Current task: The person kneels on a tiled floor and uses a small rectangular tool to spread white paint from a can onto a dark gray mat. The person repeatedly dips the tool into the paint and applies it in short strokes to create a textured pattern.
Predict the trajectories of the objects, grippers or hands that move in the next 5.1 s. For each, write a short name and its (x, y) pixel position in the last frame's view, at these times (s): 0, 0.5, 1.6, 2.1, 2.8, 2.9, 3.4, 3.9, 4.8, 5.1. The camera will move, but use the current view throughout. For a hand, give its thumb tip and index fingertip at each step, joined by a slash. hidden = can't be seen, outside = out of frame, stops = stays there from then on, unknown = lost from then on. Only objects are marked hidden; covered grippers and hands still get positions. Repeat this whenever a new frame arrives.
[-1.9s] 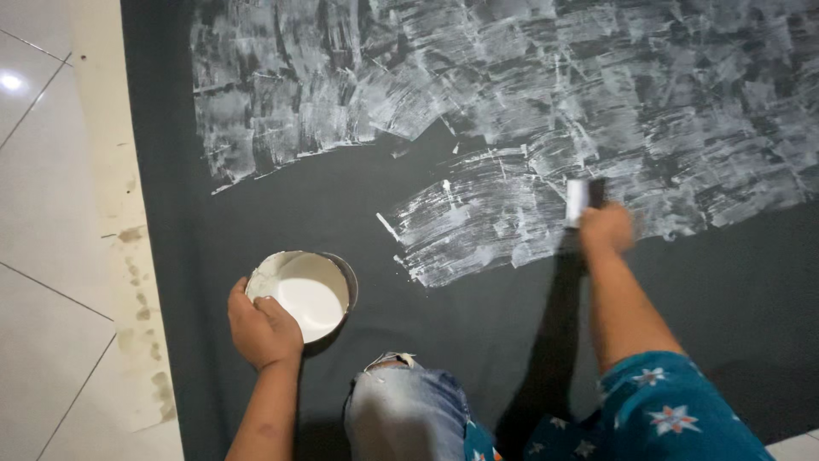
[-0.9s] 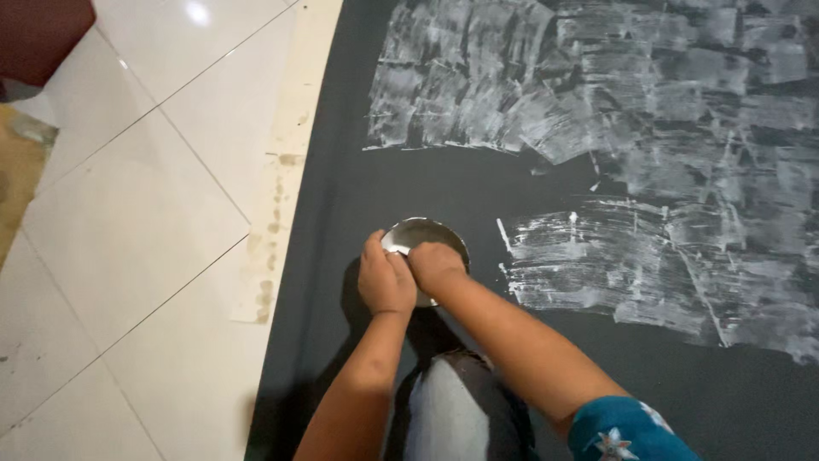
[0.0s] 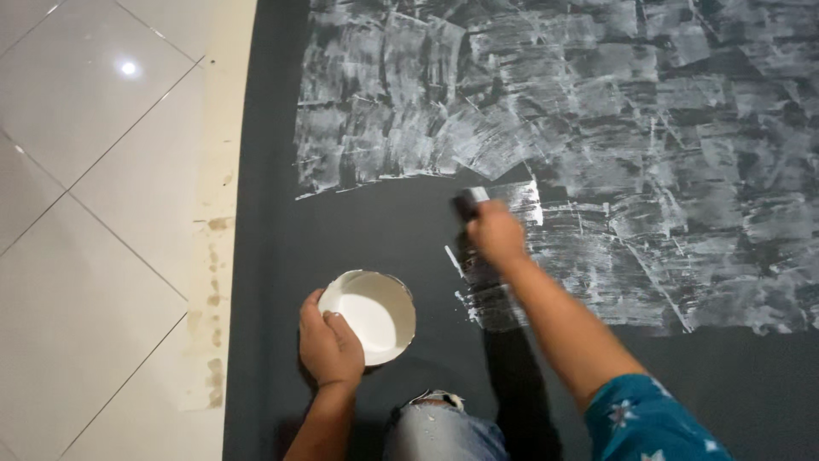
brown can of white paint: (369, 316) (369, 316) (371, 317) (371, 313) (407, 310) (441, 312) (597, 319) (592, 310) stops
small black rectangular scraper: (470, 204) (621, 182) (550, 208) (493, 253) (603, 326) (622, 338) (661, 334) (579, 289) (459, 216) (496, 185)
left hand: (328, 312)/(318, 288) (327, 313)/(317, 293) (324, 310)/(314, 290) (333, 306)/(317, 287) (361, 311)/(362, 280) (394, 303)/(395, 271) (545, 299)/(539, 267) (533, 289)/(516, 267) (336, 298)/(303, 269) (337, 299)/(304, 270)
right hand: (474, 219)/(485, 209) (618, 191)/(631, 190) (561, 221)/(568, 213) (503, 271)/(504, 266) (615, 346)/(609, 344) (633, 359)/(627, 356) (675, 359)/(672, 345) (601, 305)/(600, 299) (466, 220)/(472, 217) (499, 187)/(510, 186)

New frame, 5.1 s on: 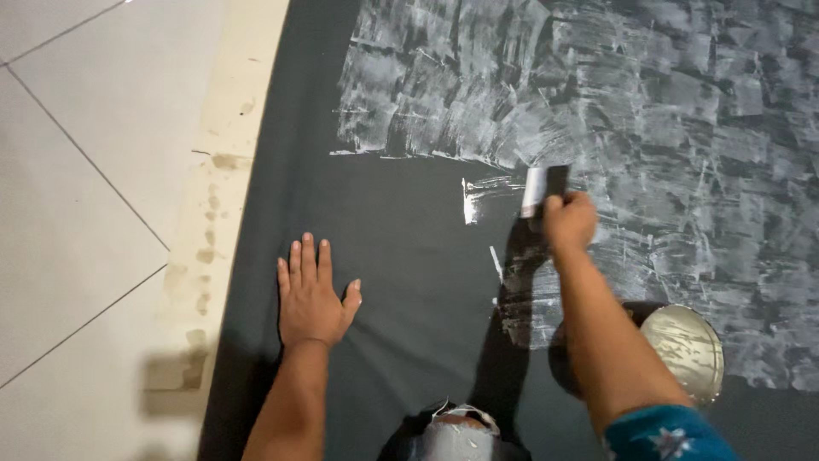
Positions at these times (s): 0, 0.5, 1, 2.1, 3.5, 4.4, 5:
small black rectangular scraper: (545, 191) (511, 202) (497, 224) (660, 344) (415, 200) (703, 315) (663, 346)
right hand: (550, 194)/(558, 195) (523, 212)/(535, 207) (506, 244)/(511, 242) (674, 375)/(688, 364) (433, 209)/(439, 196) (703, 335)/(721, 331) (668, 366)/(689, 358)

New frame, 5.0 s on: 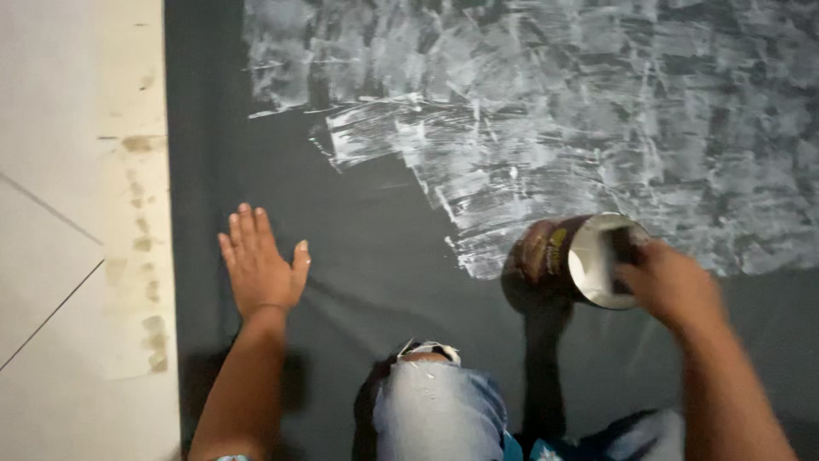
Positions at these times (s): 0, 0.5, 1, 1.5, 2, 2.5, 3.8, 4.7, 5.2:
small black rectangular scraper: (616, 256) (417, 183) (472, 162) (480, 207) (591, 253) (657, 240) (285, 109) (326, 160) (649, 204)
left hand: (301, 243)/(254, 209) (304, 242)/(257, 208) (305, 243)/(258, 210) (303, 242)/(257, 209) (286, 257)/(258, 211) (264, 258)/(231, 212) (248, 255)/(223, 213) (246, 255)/(221, 212) (238, 254)/(214, 212)
right hand: (621, 273)/(641, 263) (416, 195)/(430, 185) (469, 175)/(481, 169) (483, 214)/(498, 210) (599, 268)/(616, 255) (654, 245)/(668, 239) (301, 109)/(303, 96) (345, 175)/(342, 160) (644, 223)/(664, 207)

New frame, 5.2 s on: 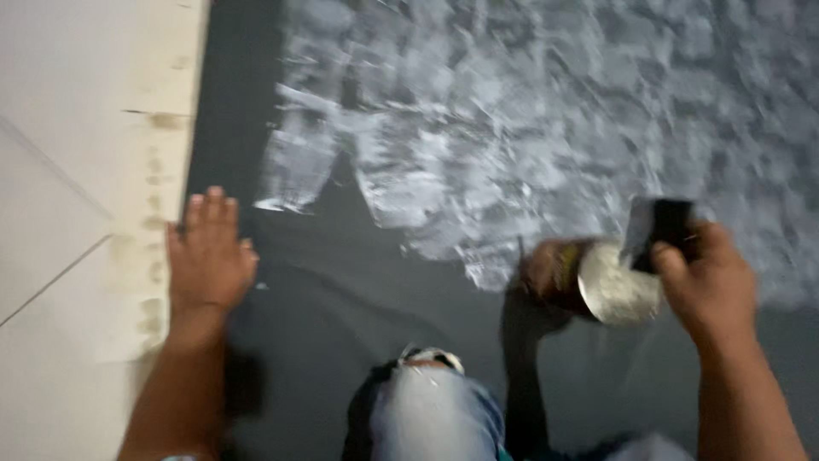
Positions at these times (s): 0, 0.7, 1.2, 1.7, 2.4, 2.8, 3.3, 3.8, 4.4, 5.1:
small black rectangular scraper: (659, 233) (662, 258) (360, 193) (350, 265) (605, 277) (646, 271) (327, 261) (291, 318) (289, 333) (444, 243)
left hand: (246, 243)/(227, 198) (249, 242)/(234, 199) (254, 244)/(237, 200) (252, 245)/(237, 202) (241, 241)/(217, 200) (245, 240)/(227, 199) (246, 239)/(232, 198) (243, 241)/(232, 200) (243, 243)/(231, 201) (227, 242)/(219, 204)
right hand: (654, 251)/(673, 238) (659, 273)/(675, 265) (374, 188)/(376, 175) (368, 265)/(367, 256) (616, 295)/(629, 286) (616, 275)/(629, 274) (344, 252)/(344, 242) (321, 318)/(306, 310) (322, 345)/(314, 331) (451, 254)/(463, 245)

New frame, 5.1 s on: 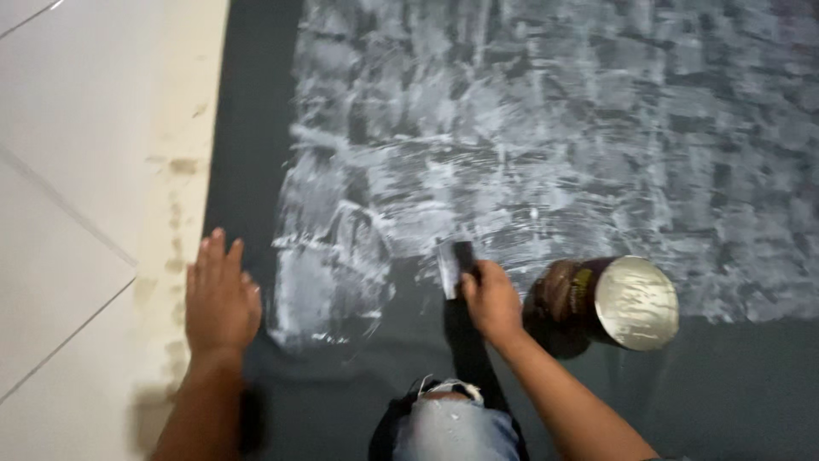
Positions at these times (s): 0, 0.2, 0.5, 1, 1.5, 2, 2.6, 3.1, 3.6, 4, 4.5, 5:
brown can of white paint: (609, 302) (609, 302) (609, 302) (609, 302) (609, 302) (609, 302) (609, 302) (609, 302) (609, 302) (625, 313) (694, 438) (682, 437)
small black rectangular scraper: (456, 268) (497, 285) (494, 298) (477, 298) (495, 306) (667, 353) (638, 310) (644, 311) (674, 298) (682, 426) (693, 432) (707, 397)
left hand: (245, 278)/(236, 242) (245, 279)/(235, 243) (236, 281)/(223, 246) (272, 284)/(253, 260) (409, 318)/(388, 283) (466, 302)/(424, 281) (452, 308)/(416, 302) (449, 323)/(410, 315) (512, 305)/(482, 283) (577, 320)/(556, 292) (622, 411)/(599, 371) (639, 407)/(582, 365)
right hand: (463, 279)/(475, 269) (501, 293)/(518, 291) (497, 312)/(517, 304) (485, 311)/(501, 302) (500, 322)/(509, 317) (671, 367)/(668, 366) (648, 319)/(648, 315) (654, 320)/(655, 314) (683, 304)/(677, 306) (703, 448)/(685, 436) (714, 453)/(694, 446) (718, 422)/(707, 417)

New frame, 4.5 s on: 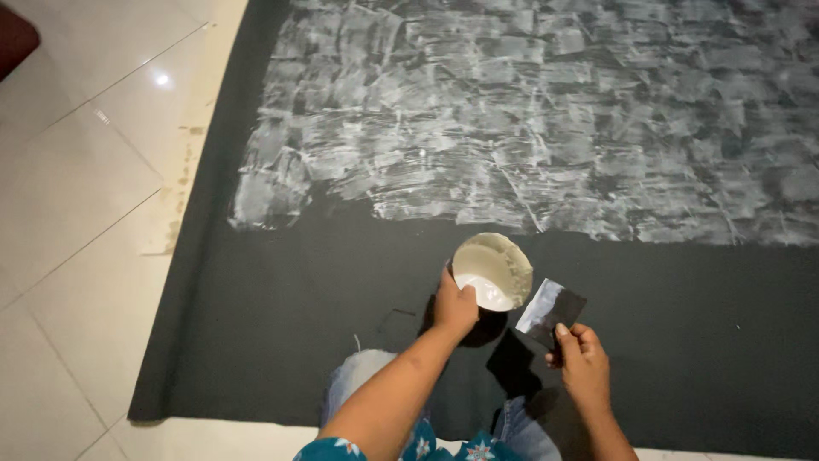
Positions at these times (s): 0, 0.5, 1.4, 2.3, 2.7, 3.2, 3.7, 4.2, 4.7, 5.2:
brown can of white paint: (491, 273) (479, 269) (447, 270) stops
small black rectangular scraper: (550, 314) (535, 265) (528, 267) (350, 208) (368, 188) (367, 201) (493, 228) (506, 278) (557, 271) (274, 263)
left hand: (468, 281)/(452, 252) (484, 279)/(451, 257) (283, 291)/(266, 268) (278, 299)/(255, 273) (279, 300)/(255, 274) (279, 300)/(256, 272) (272, 299)/(247, 275) (268, 298)/(237, 277) (242, 320)/(224, 295) (238, 325)/(229, 311)
right hand: (562, 327)/(558, 332) (540, 282)/(543, 287) (526, 268)/(542, 267) (351, 214)/(360, 207) (367, 193)/(379, 191) (368, 205)/(383, 200) (487, 245)/(500, 233) (503, 289)/(514, 271) (550, 279)/(573, 272) (284, 264)/(288, 262)

